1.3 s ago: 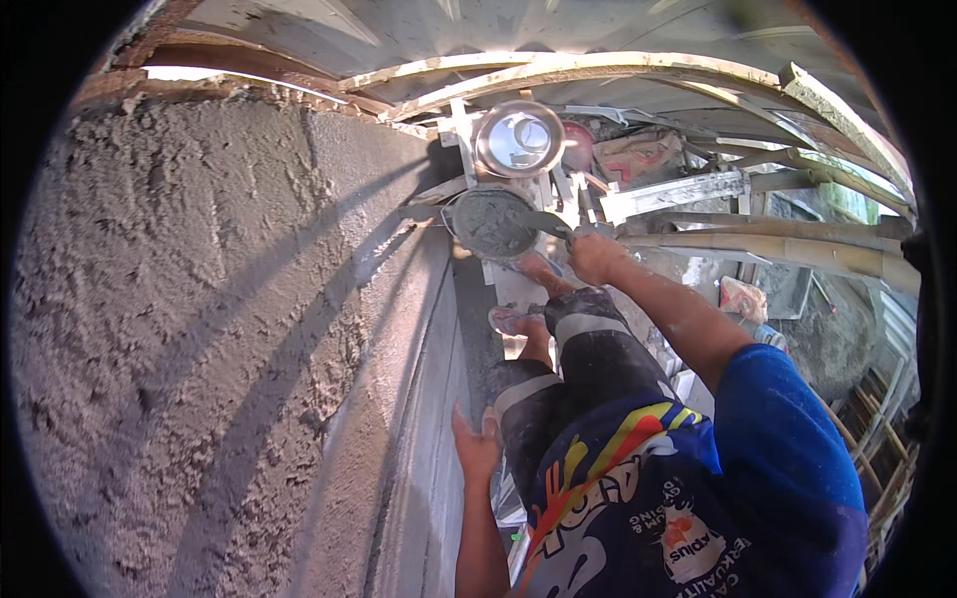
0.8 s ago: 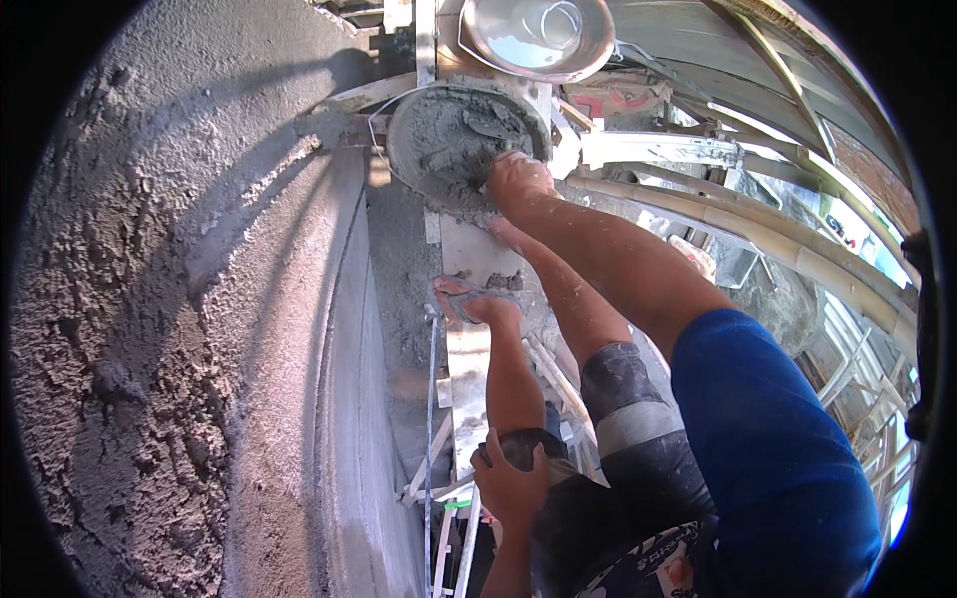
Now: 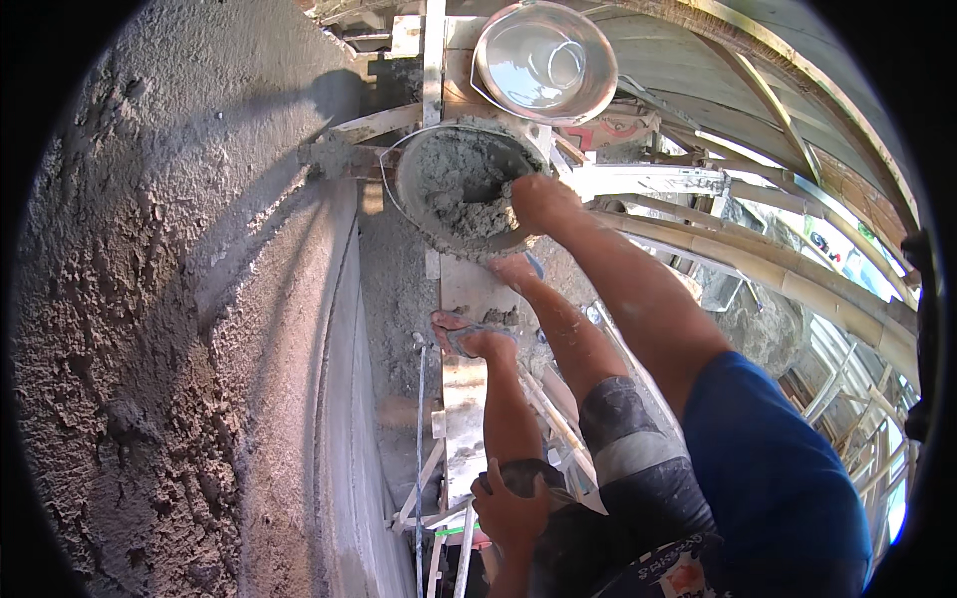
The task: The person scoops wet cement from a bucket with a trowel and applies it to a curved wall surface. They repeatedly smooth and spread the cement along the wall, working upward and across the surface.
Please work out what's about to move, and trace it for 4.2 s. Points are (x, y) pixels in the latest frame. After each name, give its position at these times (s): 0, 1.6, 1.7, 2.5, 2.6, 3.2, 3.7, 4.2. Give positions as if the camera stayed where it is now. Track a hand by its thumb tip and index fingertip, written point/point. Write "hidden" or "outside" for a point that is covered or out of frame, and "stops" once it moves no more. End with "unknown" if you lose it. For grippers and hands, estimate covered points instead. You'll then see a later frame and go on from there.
pointed trowel with wooden handle: (501, 190) (506, 192) (504, 168) (478, 209) (499, 202) (526, 108) (509, 98) (535, 95)
left hand: (538, 479)/(490, 461) (551, 478)/(507, 462) (552, 478)/(507, 462) (546, 478)/(502, 459) (545, 478)/(502, 460) (387, 204)/(343, 184) (528, 278)/(520, 261) (467, 238)/(459, 227)
right hand: (516, 223)/(517, 215) (521, 219)/(524, 214) (514, 200)/(520, 198) (517, 244)/(518, 229) (544, 242)/(547, 225) (565, 168)/(568, 147) (569, 145)/(565, 137) (576, 174)/(572, 153)

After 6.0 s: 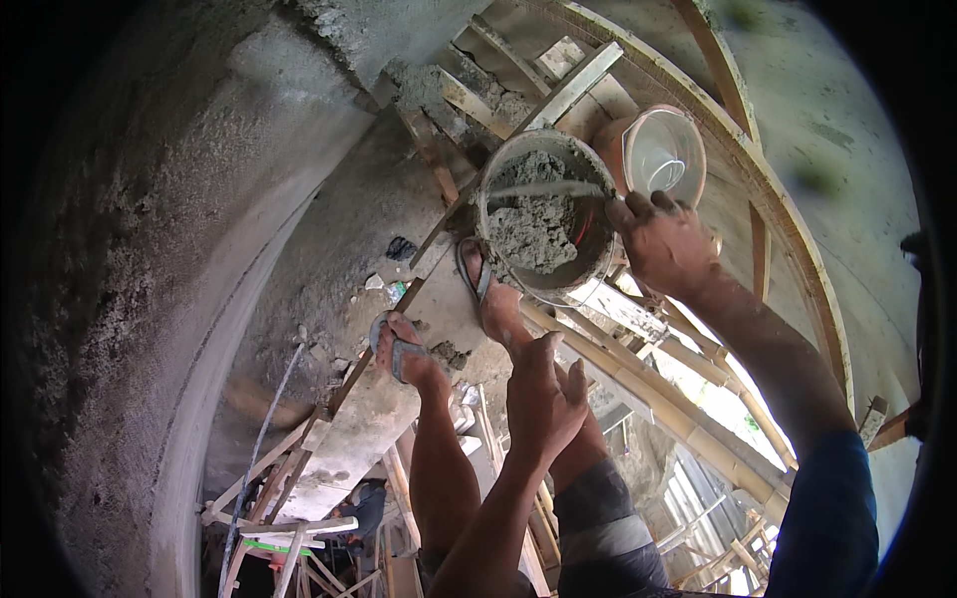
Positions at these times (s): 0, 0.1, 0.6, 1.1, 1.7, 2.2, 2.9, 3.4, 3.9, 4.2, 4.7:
pointed trowel with wooden handle: (568, 188) (548, 148) (533, 200) (559, 240) (632, 327) (618, 367) (525, 301) (612, 303) (526, 292) (564, 268) (617, 287)
grey bucket of wet cement: (546, 212) (546, 212) (546, 212) (546, 212) (546, 212) (546, 212) (547, 212) (530, 214) (524, 211) (519, 213) (511, 213)
left hand: (577, 363)/(559, 336) (578, 363)/(560, 336) (576, 365)/(560, 338) (574, 367)/(558, 339) (534, 316)/(532, 305) (543, 333)/(551, 308) (531, 168)/(513, 181) (492, 163)/(475, 167) (477, 175)/(462, 174) (466, 185)/(453, 184) (467, 213)/(436, 229)
right hand: (630, 226)/(616, 206) (598, 186)/(592, 178) (585, 205)/(587, 203) (607, 263)/(596, 241) (617, 385)/(618, 380) (607, 421)/(610, 411) (555, 334)/(561, 324) (604, 362)/(609, 356) (530, 346)/(528, 329) (577, 326)/(574, 323) (630, 336)/(624, 322)

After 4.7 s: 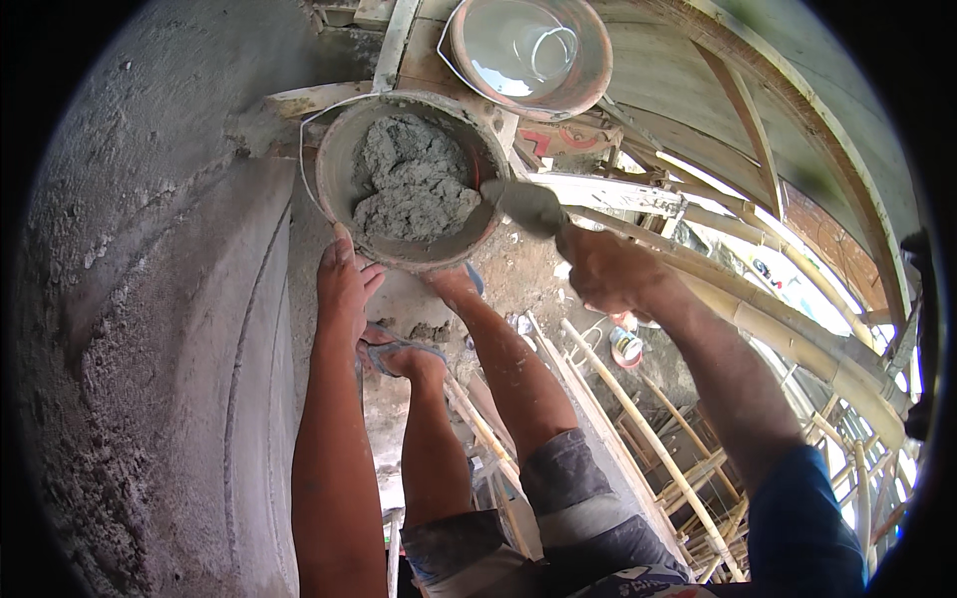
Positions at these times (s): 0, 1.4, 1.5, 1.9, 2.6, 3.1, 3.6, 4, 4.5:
pointed trowel with wooden handle: (540, 214) (441, 220) (444, 203) (455, 206) (576, 286) (661, 354) (746, 350) (754, 250) (841, 353)
grey bucket of wet cement: (411, 181) (417, 188) (416, 184) (420, 185) (355, 457) (310, 596) (302, 582) outside outside
left hand: (342, 226)/(343, 242) (346, 231)/(367, 250) (329, 227)/(357, 243) (367, 214)/(366, 216) (350, 542)/(317, 536) outside outside outside outside
right hand: (574, 267)/(567, 248) (462, 242)/(470, 241) (473, 239)/(478, 235) (507, 263)/(508, 251) (582, 448)/(582, 430) (656, 435)/(663, 409) (723, 422)/(726, 397) (746, 348)/(747, 317) (798, 153)/(748, 87)

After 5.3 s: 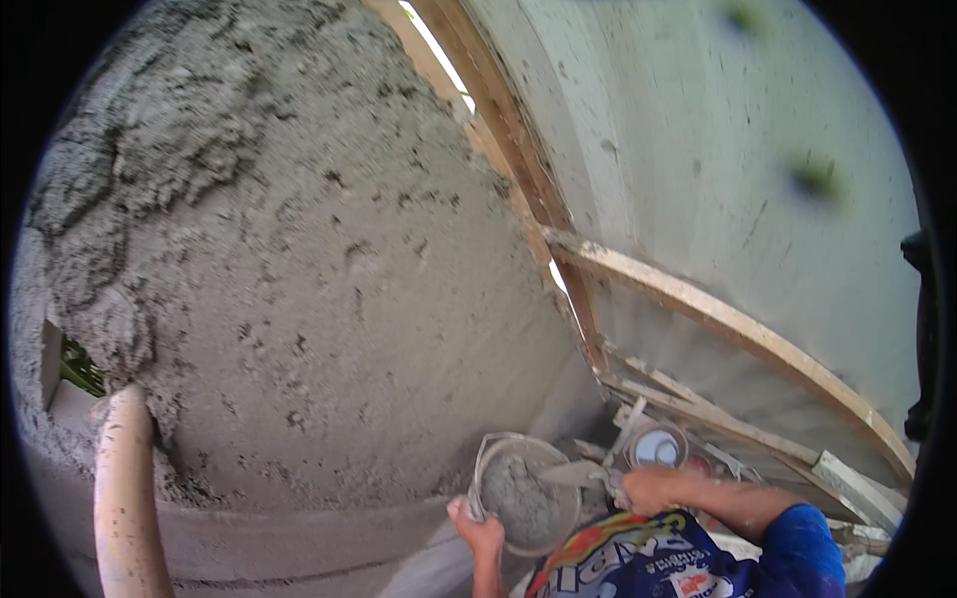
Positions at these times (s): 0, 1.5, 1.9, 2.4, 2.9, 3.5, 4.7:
pointed trowel with wooden handle: (583, 475) (574, 498) (591, 346) (499, 319) (532, 266) (480, 277) (594, 456)
grey bucket of wet cement: (526, 495) (532, 471) (517, 482) (507, 515) (494, 529) (489, 529) (524, 477)
left hand: (486, 515)/(473, 502) (484, 488)/(470, 461) (472, 507)/(460, 484) (468, 541)/(454, 525) (459, 559)/(446, 547) (454, 560)/(442, 551) (480, 499)/(470, 475)
right hand: (624, 505)/(625, 491) (589, 523)/(598, 523) (611, 401)/(603, 405) (516, 368)/(523, 352) (489, 305)/(512, 292) (447, 326)/(446, 328) (634, 485)/(638, 478)

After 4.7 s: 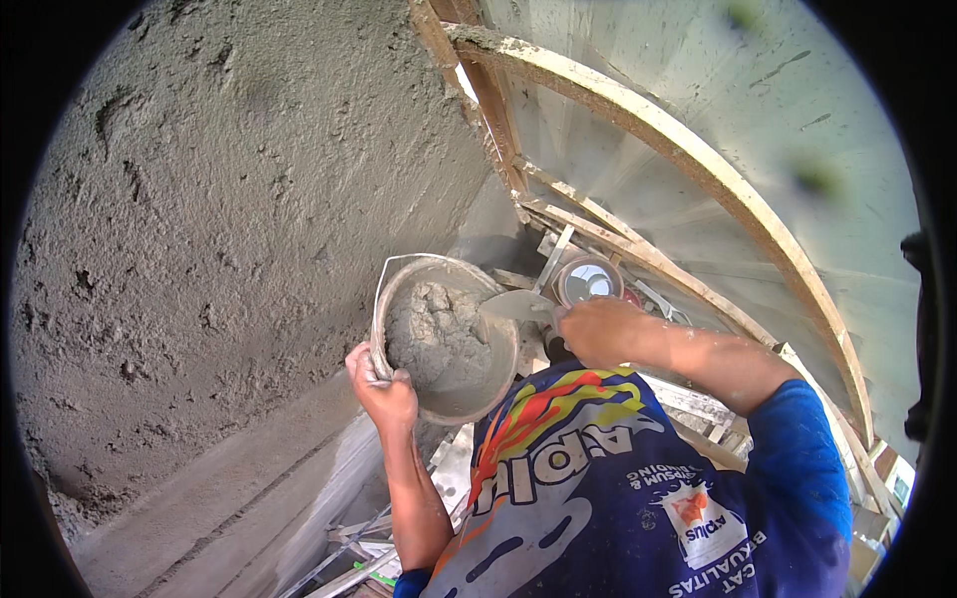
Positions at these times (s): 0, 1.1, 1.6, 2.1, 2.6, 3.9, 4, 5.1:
pointed trowel with wooden handle: (531, 309) (479, 96) outside (468, 323) (506, 311) (534, 368) (532, 369) (530, 214)
grey bucket of wet cement: (446, 339) (430, 343) (424, 365) (427, 356) (459, 325) (495, 309) (493, 311) (444, 337)
left hand: (398, 376)/(379, 347) (387, 378)/(368, 360) (385, 413)/(371, 399) (381, 397)/(364, 379) (402, 351)/(384, 325) (428, 332)/(414, 300) (427, 333)/(413, 300) (395, 375)/(371, 342)
right hand: (584, 350)/(588, 340) (543, 197)/(507, 206) (294, 66)/(310, 41) (511, 357)/(505, 339) (553, 350)/(549, 347) (547, 399)/(556, 402) (548, 400)/(557, 403) (538, 283)/(542, 289)

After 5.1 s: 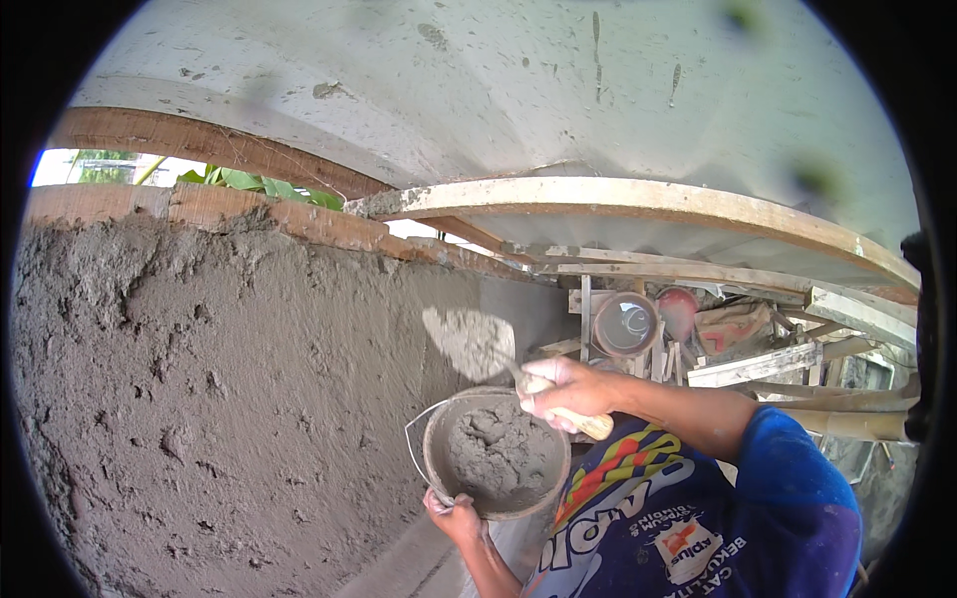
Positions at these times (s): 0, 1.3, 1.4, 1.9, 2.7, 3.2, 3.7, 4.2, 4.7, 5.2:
pointed trowel with wooden handle: (493, 353) (404, 332) (400, 338) (457, 209) (530, 424) (549, 476) (470, 270) (430, 469) (387, 301) (365, 353)
grey bucket of wet cement: (496, 453) (511, 505) (512, 502) (511, 495) (494, 454) (511, 436) (496, 476) (505, 516) (504, 506) (501, 503)
left hand: (466, 498)/(438, 479) (487, 548)/(468, 538) (486, 546)/(468, 535) (488, 538)/(470, 529) (464, 493)/(441, 477) (471, 472)/(450, 455) (472, 515)/(448, 504) (483, 555)/(467, 549) (482, 551)/(465, 545) (478, 546)/(461, 538)
right hand: (524, 409)/(532, 408) (389, 391)/(407, 366) (389, 401)/(401, 381) (439, 292)/(449, 279) (570, 439)/(577, 433) (578, 491)/(593, 483) (488, 348)/(483, 346) (458, 481)/(459, 462) (368, 368)/(389, 343) (371, 423)/(379, 399)

